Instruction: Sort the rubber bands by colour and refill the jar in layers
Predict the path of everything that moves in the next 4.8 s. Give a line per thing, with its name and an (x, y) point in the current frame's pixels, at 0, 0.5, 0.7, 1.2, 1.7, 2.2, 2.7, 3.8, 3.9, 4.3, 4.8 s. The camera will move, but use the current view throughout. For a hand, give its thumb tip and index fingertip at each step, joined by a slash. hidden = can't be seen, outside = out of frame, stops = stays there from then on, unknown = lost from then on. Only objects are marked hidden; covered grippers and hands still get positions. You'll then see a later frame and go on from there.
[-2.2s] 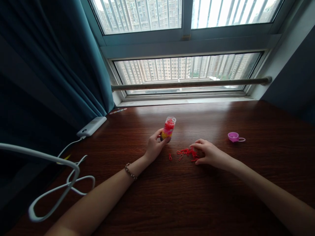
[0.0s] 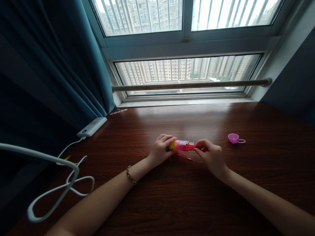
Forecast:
clear jar of colourful rubber bands: (181, 146) (181, 146) (181, 148) (183, 149) (179, 141) (169, 135) (170, 136) (179, 144) (180, 145) (208, 146) (207, 154)
bunch of red rubber bands: (194, 147) (193, 145) (191, 148) (185, 153) (180, 157) (180, 157) (180, 157) (180, 157) (180, 157) (180, 156) (186, 155)
left hand: (177, 151)/(178, 139) (178, 152)/(178, 140) (179, 154)/(179, 141) (181, 156)/(180, 143) (178, 150)/(176, 138) (174, 143)/(171, 136) (174, 144)/(172, 136) (178, 150)/(178, 138) (179, 151)/(178, 137) (188, 168)/(180, 150) (186, 156)/(187, 159)
right hand: (195, 147)/(196, 148) (198, 147)/(197, 143) (197, 149)/(195, 145) (191, 152)/(192, 134) (198, 148)/(199, 136) (190, 157)/(185, 154) (195, 158)/(198, 157) (177, 151)/(177, 137) (177, 150)/(177, 138) (204, 151)/(205, 143) (205, 161)/(204, 151)

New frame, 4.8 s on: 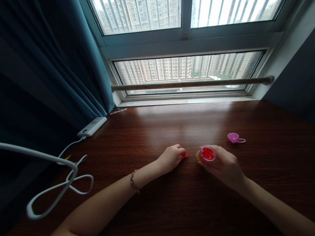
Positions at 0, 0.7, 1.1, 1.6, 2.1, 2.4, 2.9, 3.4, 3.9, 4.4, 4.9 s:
clear jar of colourful rubber bands: (206, 155) (200, 157) (199, 160) (199, 161) (197, 166) (193, 172) (198, 165) (200, 165) (209, 153) (204, 155) (198, 163)
left hand: (185, 156)/(186, 158) (187, 153)/(186, 151) (188, 158)/(186, 154) (186, 157)/(189, 158) (190, 163)/(185, 153) (192, 169)/(191, 159) (189, 160)/(193, 154) (191, 174)/(194, 165) (186, 164)/(192, 162) (184, 154)/(184, 153) (187, 162)/(187, 160)
right hand: (203, 162)/(203, 151) (202, 162)/(196, 149) (199, 165)/(194, 151) (199, 166)/(194, 152) (197, 172)/(190, 157) (194, 176)/(186, 160) (197, 172)/(192, 157) (199, 171)/(192, 156) (205, 157)/(205, 149) (204, 159)/(200, 146) (200, 168)/(193, 154)

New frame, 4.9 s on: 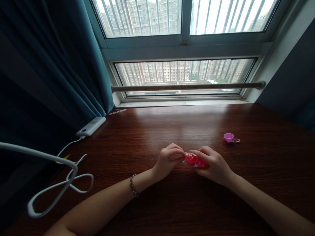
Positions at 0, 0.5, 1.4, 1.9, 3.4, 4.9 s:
clear jar of colourful rubber bands: (196, 161) (198, 159) (189, 146) (175, 132) (179, 136) (180, 136)
pink lid with loop: (228, 138) (228, 138) (228, 138) (229, 133) (197, 130) (195, 131)
left hand: (186, 159)/(186, 157) (184, 162)/(189, 155) (186, 160)/(185, 148) (175, 143)/(171, 135) (173, 141)/(171, 135) (172, 140)/(170, 134)
right hand: (198, 166)/(191, 152) (198, 163)/(193, 150) (207, 147)/(207, 135) (223, 132)/(228, 126) (191, 134)/(192, 130) (196, 126)/(192, 126)

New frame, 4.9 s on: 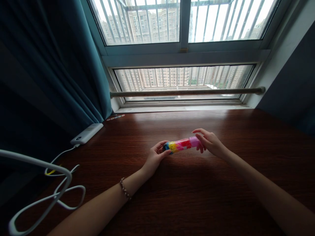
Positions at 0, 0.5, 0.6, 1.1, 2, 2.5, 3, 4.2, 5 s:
clear jar of colourful rubber bands: (179, 145) (179, 144) (179, 144) (181, 146) (197, 133) (230, 126) (229, 128) (225, 129) (225, 129)
pink lid with loop: (195, 142) (193, 140) (193, 139) (194, 140) (203, 124) (234, 118) (234, 119) (229, 120) (229, 120)
left hand: (170, 150)/(168, 142) (170, 150)/(169, 143) (169, 149)/(168, 143) (174, 157)/(170, 145) (175, 157)/(175, 144) (176, 158)/(177, 145) (177, 161)/(180, 150) (178, 164)/(181, 151) (186, 197)/(195, 170)
right hand: (196, 135)/(192, 134) (193, 140)/(190, 133) (193, 148)/(189, 133) (191, 140)/(196, 149) (200, 133)/(201, 123) (227, 124)/(231, 121) (228, 127)/(228, 121) (230, 145)/(230, 148) (172, 207)/(175, 199)

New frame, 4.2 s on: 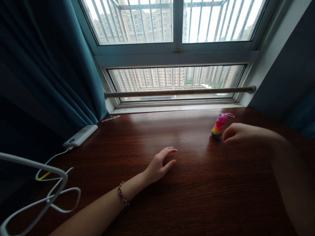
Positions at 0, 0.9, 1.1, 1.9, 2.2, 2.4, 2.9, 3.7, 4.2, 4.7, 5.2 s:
left hand: (175, 162)/(177, 150) (182, 193)/(191, 167) (182, 190)/(191, 166) (182, 189)/(191, 166) stops
right hand: (223, 142)/(224, 144) (169, 204)/(171, 196) (169, 202)/(169, 194) (170, 200)/(168, 192) (170, 200)/(168, 193) (170, 200)/(168, 193) (169, 199)/(168, 193) stops

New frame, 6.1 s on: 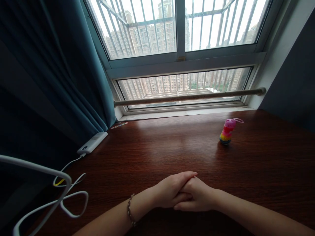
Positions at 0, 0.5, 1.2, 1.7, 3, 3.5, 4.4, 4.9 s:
clear jar of colourful rubber bands: (227, 133) (227, 133) (227, 133) (227, 133) (227, 133) (227, 133) (228, 134) (192, 148)
pink lid with loop: (230, 123) (230, 123) (230, 123) (230, 123) (230, 123) (230, 123) (231, 123) (204, 141)
left hand: (191, 198)/(198, 175) (191, 198)/(198, 174) (191, 198)/(198, 175) (191, 198)/(199, 174) (191, 196)/(198, 174) (191, 195)/(198, 173) (189, 185)/(193, 168) (193, 156)/(188, 145)
right hand: (178, 209)/(174, 203) (178, 209)/(174, 204) (178, 209)/(175, 203) (178, 209)/(175, 204) (178, 207)/(174, 202) (180, 208)/(176, 201) (230, 126)/(226, 122) (199, 143)/(200, 141)

